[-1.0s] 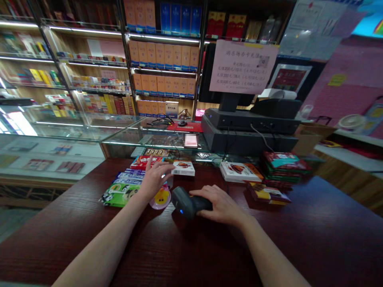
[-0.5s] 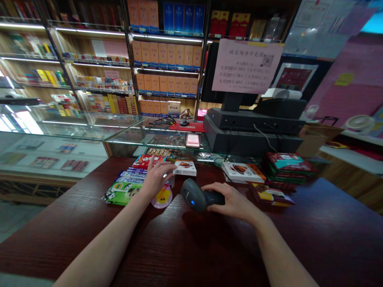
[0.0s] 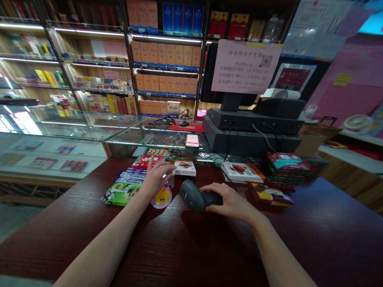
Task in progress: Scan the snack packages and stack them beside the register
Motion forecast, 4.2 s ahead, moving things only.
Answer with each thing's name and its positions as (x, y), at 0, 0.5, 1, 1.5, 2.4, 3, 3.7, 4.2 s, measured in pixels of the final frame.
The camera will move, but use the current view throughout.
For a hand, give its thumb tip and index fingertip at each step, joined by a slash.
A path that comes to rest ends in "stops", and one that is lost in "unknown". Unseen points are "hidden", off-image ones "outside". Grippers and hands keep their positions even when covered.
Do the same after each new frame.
black barcode scanner: (197, 198) (180, 213) (174, 215) (178, 213) stops
white and orange chocolate box: (183, 167) (183, 167) (183, 167) (183, 168) (196, 173) (190, 165) (192, 159) (194, 160)
left hand: (172, 174)/(176, 168) (173, 174)/(177, 168) (173, 175)/(177, 169) (171, 172)/(175, 166) (173, 173)/(179, 167) (167, 166)/(166, 154) (172, 171)/(172, 157) (175, 171)/(175, 159)
right hand: (207, 209)/(200, 193) (191, 224)/(183, 202) (185, 228)/(179, 204) (199, 186)/(195, 180) (218, 172)/(216, 166) (210, 176)/(214, 165) (209, 180)/(216, 162) (209, 180)/(216, 163)

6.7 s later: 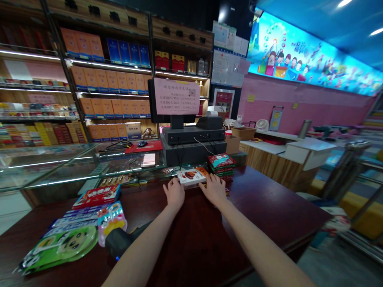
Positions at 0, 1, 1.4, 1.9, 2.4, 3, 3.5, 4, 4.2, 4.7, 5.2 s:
left hand: (181, 185)/(180, 181) (181, 189)/(183, 180) (182, 191)/(184, 180) (183, 193)/(186, 187) (184, 192)/(185, 185) (183, 191)/(185, 184) (181, 191)/(183, 184) (170, 190)/(172, 184) (163, 190)/(165, 184) (139, 193)/(142, 187) (117, 196)/(120, 191)
right hand: (201, 183)/(207, 175) (198, 186)/(201, 176) (198, 186)/(201, 175) (198, 185)/(201, 175) (197, 186)/(201, 175) (198, 186)/(201, 175) (195, 187)/(197, 176) (184, 189)/(185, 177) (177, 190)/(178, 178) (161, 193)/(163, 182) (142, 197)/(144, 186)

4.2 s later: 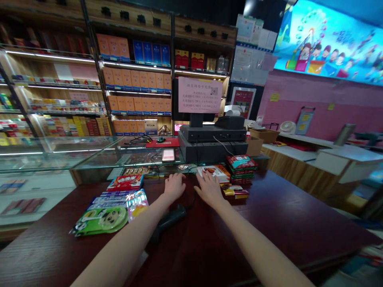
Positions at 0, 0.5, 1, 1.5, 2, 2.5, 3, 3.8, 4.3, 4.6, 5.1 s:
red snack packet with blue ends: (126, 182) (126, 182) (126, 182) (126, 182) (126, 182) (128, 181) (131, 181) (156, 175) (164, 175) (167, 176) (167, 178)
left hand: (182, 184)/(184, 179) (160, 184)/(162, 180) (142, 184)/(144, 180) (127, 185)/(125, 177) (121, 188)/(118, 180) (120, 189)/(118, 183) (125, 190)/(123, 184) (141, 192)/(147, 179) (146, 193)/(155, 180) (149, 194)/(158, 180) (149, 192)/(158, 185)
right hand: (196, 186)/(197, 175) (181, 186)/(182, 177) (164, 188)/(165, 178) (149, 191)/(150, 179) (136, 192)/(138, 182) (131, 193)/(135, 182) (133, 194)/(141, 181) (161, 191)/(165, 176) (172, 195)/(174, 177) (176, 194)/(177, 177) (182, 188)/(178, 178)

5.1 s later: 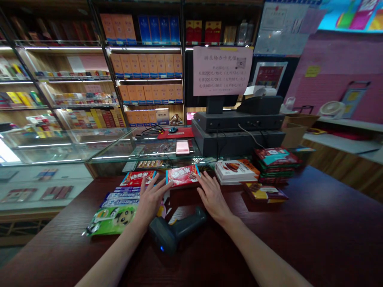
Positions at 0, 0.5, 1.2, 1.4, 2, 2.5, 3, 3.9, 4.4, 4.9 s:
black barcode scanner: (172, 232) (172, 232) (172, 232) (172, 232) (172, 232) (172, 232) (172, 232) (172, 231) (175, 220) (181, 199)
red snack packet with blue ends: (183, 175) (186, 177) (183, 183) (182, 184) (183, 184) (181, 185) (171, 177) (161, 176) stops
left hand: (163, 191)/(172, 183) (165, 191)/(174, 182) (161, 186)/(168, 176) (163, 185)/(167, 172) (168, 191)/(167, 170) (166, 191)/(167, 173) (159, 187)/(157, 169) (150, 187)/(147, 167) stops
right hand: (200, 188)/(195, 175) (205, 183)/(199, 177) (199, 182)/(196, 177) (201, 180)/(196, 175) (200, 179)/(196, 174) (200, 179)/(196, 171) (195, 189)/(193, 175) (184, 242)/(173, 218) (186, 231)/(178, 209) (189, 211)/(185, 192)

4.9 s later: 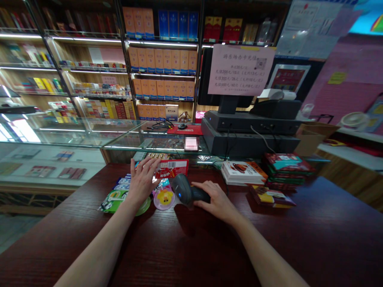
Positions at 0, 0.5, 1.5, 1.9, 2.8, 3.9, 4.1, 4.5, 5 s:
red snack packet with blue ends: (171, 168) (170, 168) (171, 167) (174, 168) (185, 173) (186, 169) (187, 168) (191, 168) (194, 168)
left hand: (158, 176)/(161, 159) (159, 176)/(160, 159) (159, 176)/(160, 158) (161, 176)/(161, 158) (169, 180)/(171, 163) (172, 179)/(169, 161) (172, 178)/(169, 164) (172, 176)/(172, 173) (176, 177)/(176, 177)
right hand: (195, 203)/(192, 185) (196, 202)/(193, 187) (196, 207)/(191, 191) (196, 202)/(193, 186) (201, 185)/(200, 169) (202, 184)/(203, 168) (202, 183)/(203, 169) (207, 178)/(207, 171) (211, 178)/(210, 172)

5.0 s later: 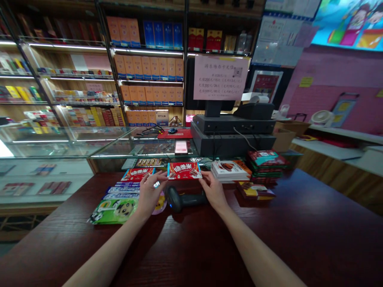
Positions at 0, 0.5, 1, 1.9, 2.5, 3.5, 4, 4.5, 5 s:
red snack packet with blue ends: (184, 171) (199, 164) (222, 165) (229, 167) stops
left hand: (166, 181)/(167, 181) (180, 176)/(185, 175) (204, 180)/(212, 183) (215, 181)/(220, 174) (217, 181)/(220, 167) (217, 174)/(219, 165) (216, 173)/(219, 165) (216, 173)/(219, 165) (205, 172)/(209, 163)
right hand: (200, 179)/(199, 173) (216, 173)/(213, 168) (239, 174)/(236, 169) (243, 175)/(240, 169) (246, 176)/(244, 167) (247, 176)/(245, 166) (247, 176)/(245, 166) (247, 176)/(244, 165) (240, 176)/(236, 166)

